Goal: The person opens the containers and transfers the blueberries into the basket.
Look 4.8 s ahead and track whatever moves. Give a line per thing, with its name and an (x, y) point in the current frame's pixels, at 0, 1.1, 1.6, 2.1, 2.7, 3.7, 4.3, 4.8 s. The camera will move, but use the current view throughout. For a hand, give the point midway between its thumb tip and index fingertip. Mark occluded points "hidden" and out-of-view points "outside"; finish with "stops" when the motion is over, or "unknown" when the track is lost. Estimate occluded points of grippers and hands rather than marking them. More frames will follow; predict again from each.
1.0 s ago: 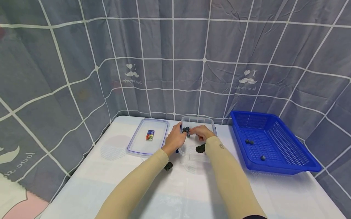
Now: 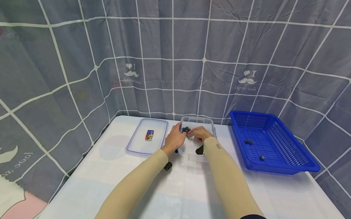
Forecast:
blueberry: (188, 135) (189, 126) (197, 119) (211, 114) (232, 115) (251, 132) stops
right hand: (186, 135) (188, 125) (196, 118) (210, 113) (233, 116) (255, 134) (244, 125) (224, 115)

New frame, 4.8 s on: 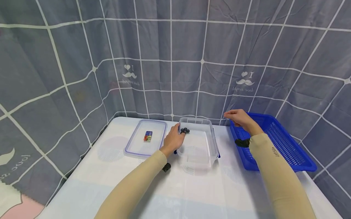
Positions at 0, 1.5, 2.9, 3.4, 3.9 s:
right hand: (222, 116) (187, 127) (187, 131) stops

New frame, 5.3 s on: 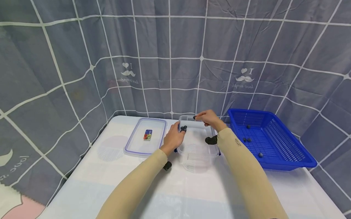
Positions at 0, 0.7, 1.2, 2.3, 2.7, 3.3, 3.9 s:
blueberry: (195, 117) (219, 112) (238, 120) (244, 127) stops
right hand: (194, 118) (219, 113) (237, 120) (241, 125) (227, 117) (209, 116) (194, 120)

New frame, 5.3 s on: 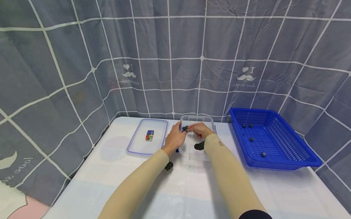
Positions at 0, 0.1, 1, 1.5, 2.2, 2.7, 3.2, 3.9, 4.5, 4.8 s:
blueberry: (186, 130) (186, 130) (187, 130) (187, 130) (187, 130) (191, 123) (195, 116) (220, 111) (240, 120) (244, 126)
right hand: (186, 130) (186, 130) (186, 130) (185, 130) (186, 130) (190, 124) (195, 116) (219, 112) (240, 120) (245, 126)

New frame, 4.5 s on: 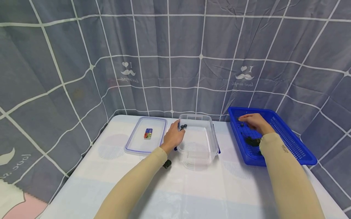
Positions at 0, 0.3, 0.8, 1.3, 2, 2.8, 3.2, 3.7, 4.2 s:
right hand: (238, 119) (243, 125) (245, 129) (235, 118) (218, 112) (194, 115) (188, 119) (186, 122) (186, 124)

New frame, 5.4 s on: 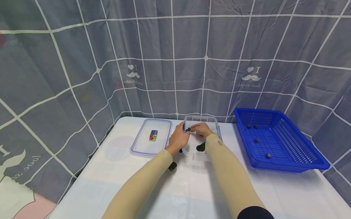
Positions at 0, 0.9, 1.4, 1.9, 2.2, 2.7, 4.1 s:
blueberry: (189, 129) (188, 130) (188, 130) (189, 129) (190, 126) (195, 120) (239, 118)
right hand: (189, 130) (188, 131) (188, 131) (188, 130) (190, 127) (194, 120) (238, 118)

